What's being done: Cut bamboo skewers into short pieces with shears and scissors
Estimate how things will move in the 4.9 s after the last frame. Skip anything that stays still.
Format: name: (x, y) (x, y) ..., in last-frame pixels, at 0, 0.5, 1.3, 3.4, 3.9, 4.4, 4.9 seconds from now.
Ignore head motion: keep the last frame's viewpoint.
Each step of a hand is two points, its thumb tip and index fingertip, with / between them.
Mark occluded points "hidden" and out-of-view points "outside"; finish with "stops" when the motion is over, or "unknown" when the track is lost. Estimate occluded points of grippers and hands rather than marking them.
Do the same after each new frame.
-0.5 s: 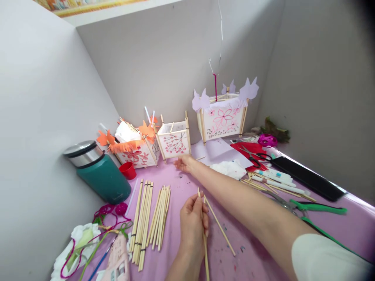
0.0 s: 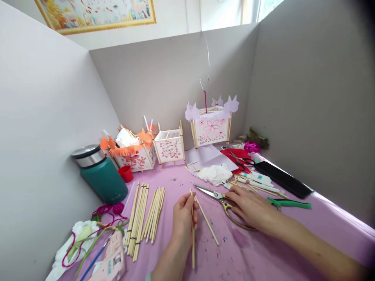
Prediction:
gold-handled scissors: (221, 198) (221, 185) (221, 195) (229, 201) (229, 201) (226, 200) (221, 202)
left hand: (196, 191)/(196, 199) (200, 193)/(199, 200) (195, 191)/(194, 193) (201, 197)/(200, 191) (205, 197)/(203, 194) (200, 194)/(199, 189) (196, 193)/(195, 191)
right hand: (232, 204)/(226, 201) (226, 191)/(217, 182) (231, 202)/(221, 191) unknown

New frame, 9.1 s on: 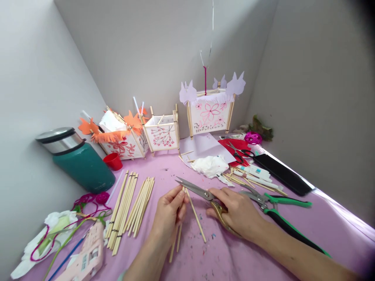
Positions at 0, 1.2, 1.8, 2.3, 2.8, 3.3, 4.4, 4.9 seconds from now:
left hand: (188, 190)/(188, 196) (189, 191)/(188, 198) (190, 191)/(189, 195) (189, 191)/(189, 199) (190, 191)/(189, 195) (189, 191)/(189, 197) (189, 192)/(189, 195) (187, 191)/(189, 188)

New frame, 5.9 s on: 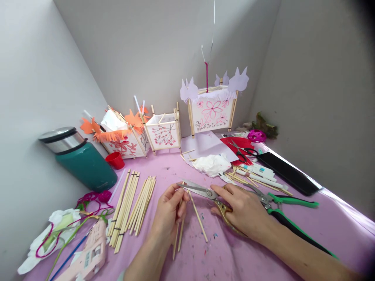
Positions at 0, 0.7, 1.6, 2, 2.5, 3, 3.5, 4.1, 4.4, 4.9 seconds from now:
gold-handled scissors: (214, 197) (214, 198) (219, 194) (222, 192) (222, 191) (222, 190) (211, 210) (213, 198) (218, 191) (228, 181)
short bamboo skewer: (178, 221) (177, 222) (168, 218) (170, 220) (170, 220) (172, 223) (174, 222) (175, 223) (176, 224) (190, 234)
short bamboo skewer: hidden hidden (178, 216) (178, 216) (178, 216) (185, 204) (184, 207) (178, 208) (183, 212) (205, 231)
left hand: (186, 188)/(185, 187) (187, 188)/(185, 192) (177, 182)/(177, 181) (176, 197)/(179, 200) (173, 198)/(174, 201) (188, 200)/(189, 190) (189, 194)/(192, 181) (188, 192)/(185, 196) (193, 194)/(194, 192) (218, 214)/(219, 219)

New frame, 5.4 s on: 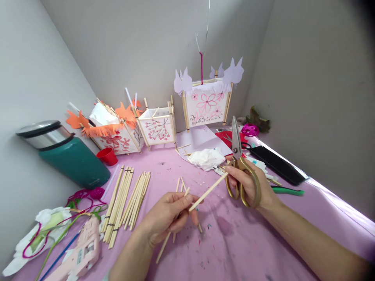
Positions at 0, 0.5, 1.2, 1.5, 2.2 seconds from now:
gold-handled scissors: (238, 160) (237, 160) (210, 189) stops
short bamboo skewer: (173, 226) (175, 226) (168, 211) stops
short bamboo skewer: (209, 191) (212, 189) (173, 163) (176, 162) (178, 166)
left hand: (197, 197)/(206, 205) (201, 207)/(207, 208) (180, 181)/(178, 180) (181, 182)/(179, 178) (183, 185)/(180, 181)
right hand: (226, 166)/(227, 159) (225, 164)/(227, 160) (222, 198)/(208, 183) stops

